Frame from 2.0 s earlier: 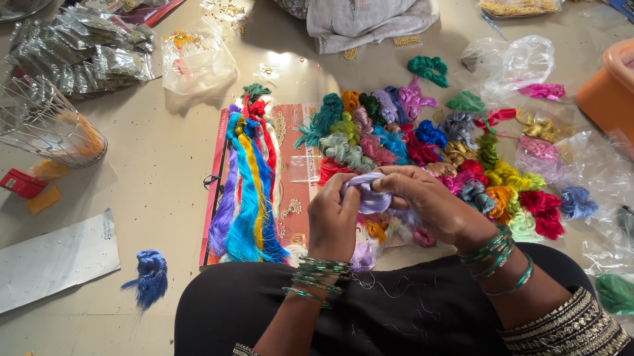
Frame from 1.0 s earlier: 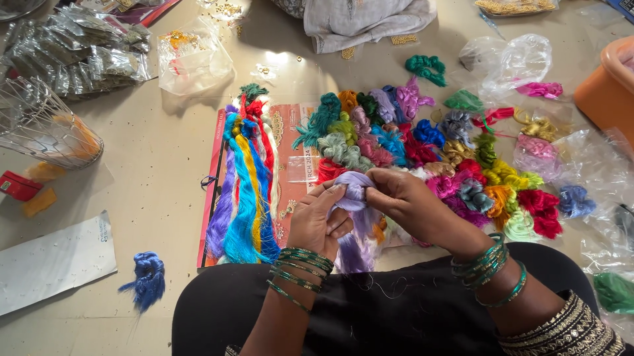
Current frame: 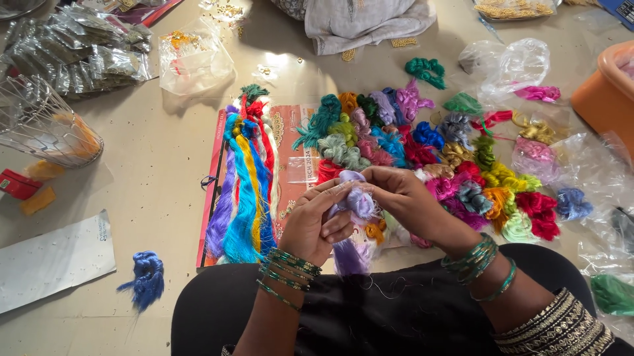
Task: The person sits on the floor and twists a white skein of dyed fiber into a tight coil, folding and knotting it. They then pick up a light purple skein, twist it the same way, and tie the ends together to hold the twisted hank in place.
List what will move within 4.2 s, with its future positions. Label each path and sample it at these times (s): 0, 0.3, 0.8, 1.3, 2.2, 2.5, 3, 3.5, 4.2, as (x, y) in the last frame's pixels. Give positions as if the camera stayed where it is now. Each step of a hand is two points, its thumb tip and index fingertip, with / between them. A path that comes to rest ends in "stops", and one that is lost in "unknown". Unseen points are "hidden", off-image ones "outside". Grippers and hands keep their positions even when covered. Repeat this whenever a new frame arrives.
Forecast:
light purple fiber skein: (357, 201) (347, 190) (359, 182) (363, 178) (355, 184) (358, 191) (366, 187) (386, 183) (372, 176)
left hand: (341, 184)/(350, 188) (337, 179)/(347, 171) (347, 181)/(356, 173) (346, 183)/(356, 170) (361, 190)/(362, 182) (346, 184)/(345, 188) (376, 203)/(369, 182) (376, 203)/(367, 199) (351, 209)/(350, 198)
right hand: (361, 186)/(352, 193) (383, 162)/(370, 162) (376, 179)/(373, 168) (398, 163)/(391, 165) (383, 178)/(378, 191) (386, 168)/(387, 184) (409, 148)/(405, 170) (442, 128)/(448, 152) (387, 129)/(399, 141)

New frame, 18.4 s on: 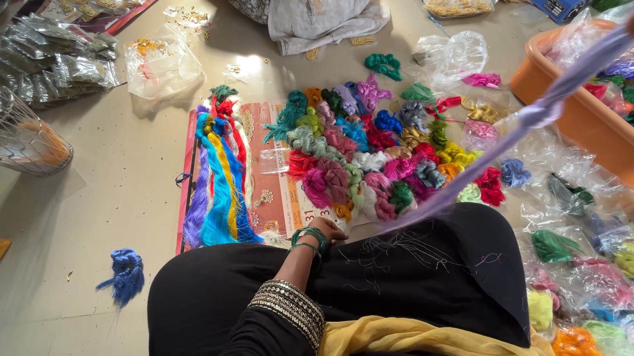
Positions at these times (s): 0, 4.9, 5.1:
light purple fiber skein: hidden (416, 186) (446, 216)
left hand: (345, 236)/(340, 237) (361, 196)/(365, 211) (385, 217)/(385, 229)

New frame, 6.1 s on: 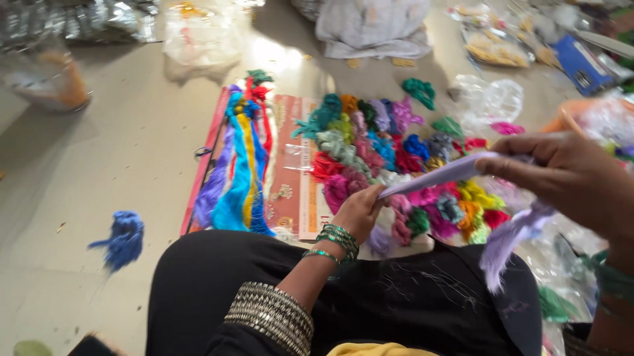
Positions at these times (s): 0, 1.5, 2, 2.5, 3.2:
light purple fiber skein: (446, 174) (425, 167) (419, 187) (420, 196) (429, 160)
left hand: (385, 202)/(387, 194) (362, 194)/(364, 188) (346, 217)/(361, 204) (420, 208)/(416, 153) (355, 173)/(356, 166)
right hand: (489, 168)/(486, 175) (436, 161)/(456, 168) (422, 166)/(438, 167) (396, 172)/(414, 172) (452, 170)/(452, 154)

